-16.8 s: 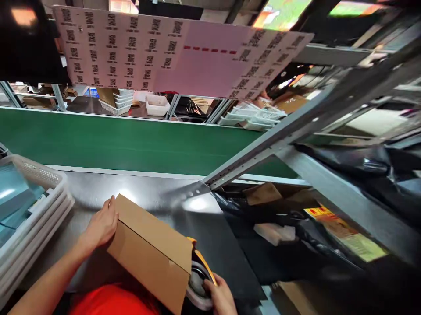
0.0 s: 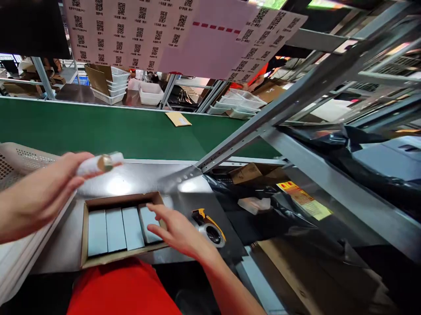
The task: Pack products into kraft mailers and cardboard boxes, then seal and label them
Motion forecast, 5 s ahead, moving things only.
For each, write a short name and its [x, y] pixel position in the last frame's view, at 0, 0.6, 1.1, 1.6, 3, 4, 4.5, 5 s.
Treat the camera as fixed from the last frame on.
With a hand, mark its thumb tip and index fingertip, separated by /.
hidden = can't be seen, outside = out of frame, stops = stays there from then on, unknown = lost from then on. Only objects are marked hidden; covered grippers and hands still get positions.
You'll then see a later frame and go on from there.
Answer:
brown cardboard box: [124, 230] [124, 230] [124, 230] [124, 230] [124, 230] [124, 230] [124, 230] [127, 239]
light blue product box: [132, 227] [134, 232] [136, 239] [133, 226] [133, 239] [131, 241] [130, 242] [158, 235]
light blue product box: [151, 224] [156, 231] [156, 231] [156, 231] [154, 237] [222, 216] [213, 225] [212, 224]
small white bottle: [100, 164] [172, 214] [153, 205] [145, 206] [182, 240] [284, 262] [268, 277] [264, 276]
left hand: [99, 189]/[108, 171] [155, 230]/[152, 212] [143, 229]/[146, 220] [147, 236]/[149, 229] [143, 230]/[159, 222] [173, 231]/[174, 229] [132, 248]/[149, 232] [163, 250]/[154, 214]
right hand: [148, 228]/[145, 209] [176, 212]/[173, 215] [158, 206]/[153, 203] [152, 207]/[145, 203] [174, 218]/[171, 216] [241, 236]/[257, 220] [242, 245]/[248, 231] [239, 243]/[248, 232]

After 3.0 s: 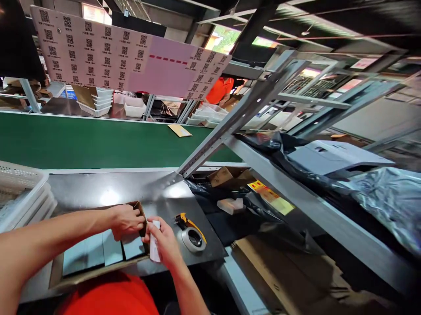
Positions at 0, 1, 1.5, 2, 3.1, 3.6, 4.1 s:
light blue product box: [112, 248] [110, 250] [109, 251] [133, 239] [123, 234] [126, 247] [114, 254]
light blue product box: [132, 242] [186, 214] [181, 224] [180, 224] [180, 220] [173, 213] [126, 229]
small white bottle: [155, 242] [232, 250] [223, 267] [220, 266] [218, 260] [223, 237] hidden
left hand: [123, 237]/[138, 227] [142, 232]/[144, 230] [113, 258]/[130, 239] [139, 254]/[132, 220] [123, 245]/[114, 220] [148, 264]/[136, 243] unknown
right hand: [147, 221]/[147, 220] [201, 231]/[215, 215] [202, 239]/[210, 227] [201, 238]/[211, 228] [197, 234]/[209, 224] [194, 229]/[203, 207] [147, 232]/[133, 214]

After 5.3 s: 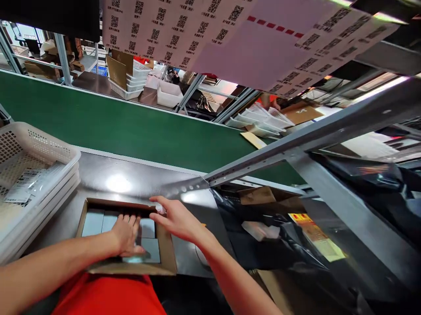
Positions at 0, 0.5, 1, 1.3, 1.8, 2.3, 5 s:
light blue product box: [143, 240] [151, 255] [142, 248] [136, 243] [142, 242] [142, 242] hidden
small white bottle: [159, 209] [136, 224] [135, 227] hidden hidden hidden hidden
left hand: [144, 247]/[140, 218] [142, 258]/[143, 245] unknown
right hand: [152, 213]/[148, 200] [142, 227]/[129, 213] [142, 229]/[136, 223] [139, 233]/[142, 223] [133, 238]/[142, 222] unknown

